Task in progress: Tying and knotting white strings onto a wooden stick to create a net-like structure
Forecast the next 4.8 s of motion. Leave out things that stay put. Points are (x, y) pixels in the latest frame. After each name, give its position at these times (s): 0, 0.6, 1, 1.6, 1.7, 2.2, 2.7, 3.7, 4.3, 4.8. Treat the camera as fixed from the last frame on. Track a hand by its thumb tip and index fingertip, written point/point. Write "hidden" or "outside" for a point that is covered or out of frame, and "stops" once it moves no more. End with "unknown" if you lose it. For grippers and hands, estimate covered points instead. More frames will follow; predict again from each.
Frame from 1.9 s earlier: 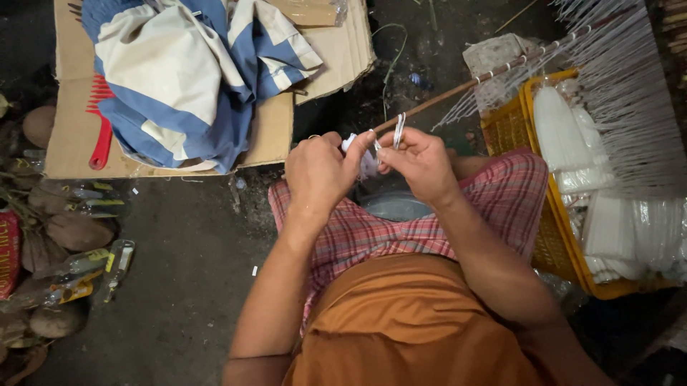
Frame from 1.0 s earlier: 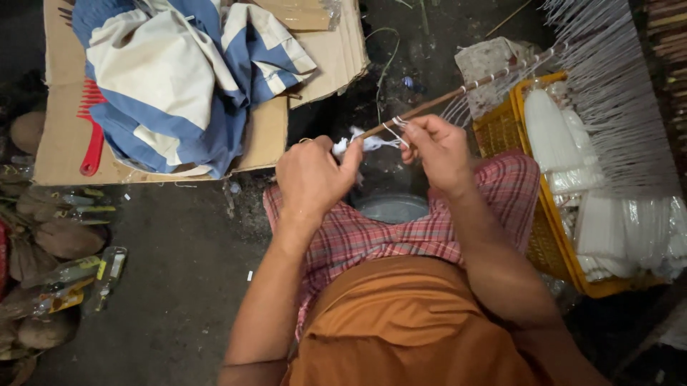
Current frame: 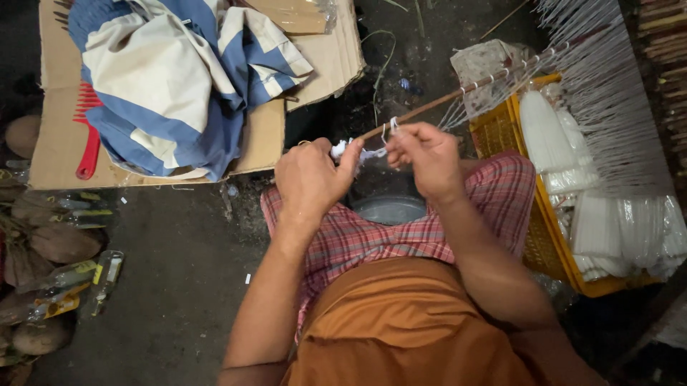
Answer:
wooden stick with hanging white strings: (442, 100) (439, 101) (436, 102) (456, 106) (454, 107) (461, 100) (458, 60) (453, 79) (448, 86) (450, 90)
bundle of white strings: (354, 153) (353, 155) (356, 157) (365, 156) (367, 162) (352, 148) (355, 147) (356, 159) stops
left hand: (359, 146)/(328, 162) (358, 147)/(329, 162) (356, 146)/(327, 164) (367, 149)/(337, 166) (368, 149)/(336, 167) (363, 146)/(331, 160) (354, 121)/(324, 141) (350, 139)/(326, 164) (351, 142)/(323, 164) (344, 144)/(329, 169)
right hand: (400, 132)/(397, 131) (401, 130)/(399, 127) (425, 118)/(418, 120) (446, 131)/(444, 145) (451, 129)/(447, 135) (476, 120)/(468, 128) (418, 146)/(415, 153) (371, 145)/(368, 134) (395, 126)/(392, 128) (361, 149)/(365, 146)

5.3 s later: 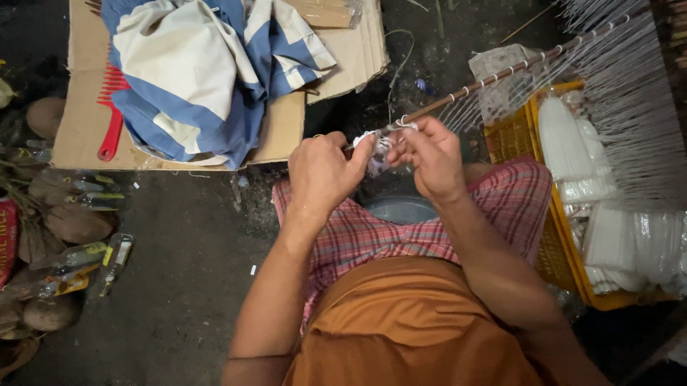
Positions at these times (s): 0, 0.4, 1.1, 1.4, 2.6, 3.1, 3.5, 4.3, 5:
right hand: (407, 129)/(404, 129) (378, 149)/(378, 139) (387, 150)/(392, 140) (383, 147)/(384, 141) (392, 143)/(394, 136) (384, 145)/(384, 145) (391, 140)/(393, 135) (405, 129)/(402, 133) (432, 120)/(424, 122)

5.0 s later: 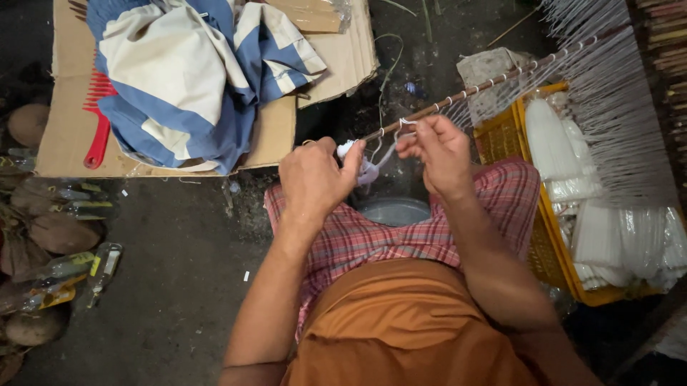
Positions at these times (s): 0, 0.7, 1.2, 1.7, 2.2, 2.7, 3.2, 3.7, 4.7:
wooden stick with hanging white strings: (459, 96) (456, 96) (464, 103) (476, 101) (475, 56) (482, 60) (475, 58) stops
bundle of white strings: (361, 165) (359, 163) (361, 158) (377, 159) (366, 141) (374, 142) (367, 154) (374, 154) (366, 159)
left hand: (360, 147)/(334, 161) (358, 146)/(331, 160) (363, 148)/(342, 151) (367, 142)/(351, 149) (361, 113)/(345, 114) (371, 122)/(348, 70) (352, 142)/(367, 119) (357, 143)/(374, 126) (344, 148)/(361, 132)
right hand: (422, 123)/(415, 125) (415, 129)/(409, 126) (431, 139)/(418, 136) (455, 133)/(449, 139) (423, 156)/(424, 164) (399, 127)/(392, 131) (386, 116)/(382, 115) (408, 119)/(404, 118) (401, 142)/(397, 142)

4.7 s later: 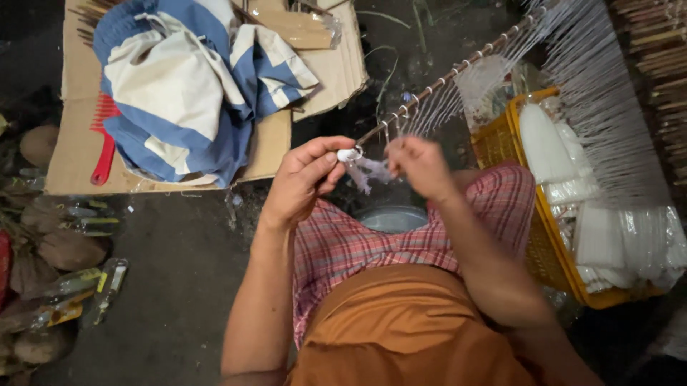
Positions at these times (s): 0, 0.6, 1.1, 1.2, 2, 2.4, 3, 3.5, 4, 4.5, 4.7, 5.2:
wooden stick with hanging white strings: (455, 71) (453, 80) (465, 82) (464, 84) (475, 84) (474, 79) (467, 80) (467, 79) (451, 58) (463, 65) stops
bundle of white strings: (357, 166) (360, 162) (367, 165) (368, 165) (365, 169) (360, 168) (364, 166) (365, 171) (358, 154) (367, 161) (374, 162) (390, 165)
left hand: (336, 156)/(351, 141) (345, 153)/(357, 140) (350, 155)/(361, 143) (349, 154)/(361, 144) (350, 155)/(358, 148) (348, 158)/(362, 144) (345, 158)/(358, 146) (347, 157)/(362, 142) (338, 140)/(352, 125) (352, 146)/(360, 137) (361, 149)/(368, 141) (385, 177)/(392, 151)
right hand: (393, 150)/(390, 150) (377, 160)/(374, 151) (388, 145)/(386, 145) (391, 141)/(389, 143) (381, 149)/(380, 151) (375, 159)/(373, 159) (391, 144)/(389, 146) (384, 152)/(377, 151) (390, 191)/(395, 190) (379, 160)/(377, 131) (389, 145)/(380, 145) (405, 140)/(401, 140)

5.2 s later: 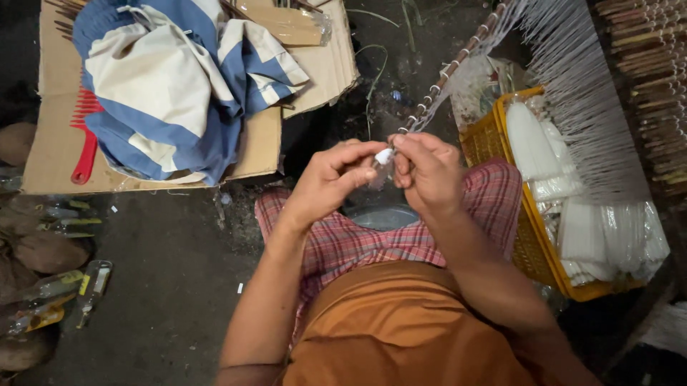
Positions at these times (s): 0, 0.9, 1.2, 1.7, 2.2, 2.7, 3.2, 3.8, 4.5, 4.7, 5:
wooden stick with hanging white strings: (455, 65) (613, 80) outside outside outside outside hidden hidden hidden hidden hidden
bundle of white strings: (382, 163) (391, 184) (353, 192) (338, 200) (338, 201) (340, 201) (324, 185) (317, 184) (344, 186) (348, 186) (343, 175)
light brown wooden stick: hidden hidden hidden hidden hidden hidden hidden hidden (265, 3) outside (383, 68)
left hand: (377, 174)/(383, 149) (364, 170)/(367, 175) (329, 183)/(327, 185) (330, 190)/(330, 194) (329, 193)/(329, 197) (330, 194)/(331, 197) (317, 192)/(326, 179) (315, 180)/(315, 180) (342, 177)/(345, 178) (348, 182)/(350, 186) (336, 170)/(344, 168)
right hand: (396, 138)/(392, 138) (562, 120)/(552, 138) outside outside outside outside (669, 207)/(662, 214) (254, 27)/(250, 18) (291, 27)/(293, 30) (322, 15)/(330, 14) (467, 91)/(461, 99)

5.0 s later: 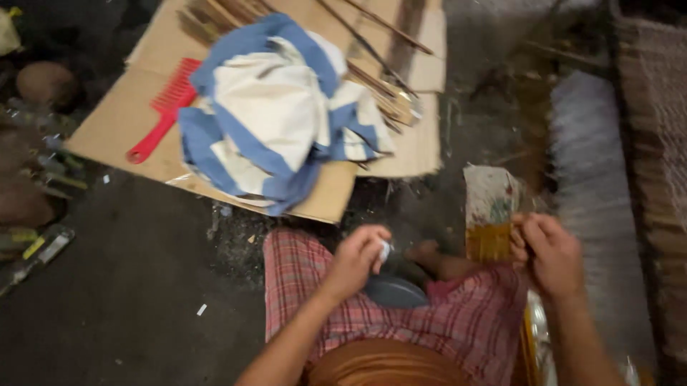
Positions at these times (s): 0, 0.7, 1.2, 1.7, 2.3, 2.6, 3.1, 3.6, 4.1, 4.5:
bundle of white strings: (383, 251) (466, 253) (469, 262) (416, 240) (509, 226) (462, 253) (489, 255) (476, 266) (475, 262) (467, 260)
light brown wooden stick: (451, 172) (605, 337) (601, 325) (507, 252) (503, 197) (509, 245) (476, 247) (478, 242) (477, 245) (475, 247)
left hand: (378, 244)/(385, 244) (458, 240)/(466, 248) (460, 258)/(468, 252) (405, 213)/(398, 208) (488, 251)/(492, 237) (452, 250)/(443, 247) (487, 255)/(460, 253) (483, 246)/(439, 249) (474, 246)/(440, 256) (472, 247)/(439, 256)
right hand: (522, 221)/(514, 225) (523, 288)/(514, 276) (501, 276)/(490, 262) (622, 290)/(619, 300) (454, 303)/(449, 289) (601, 252)/(570, 226) (477, 252)/(482, 237) (506, 245)/(499, 241) (473, 249)/(473, 244) (461, 250)/(461, 245)

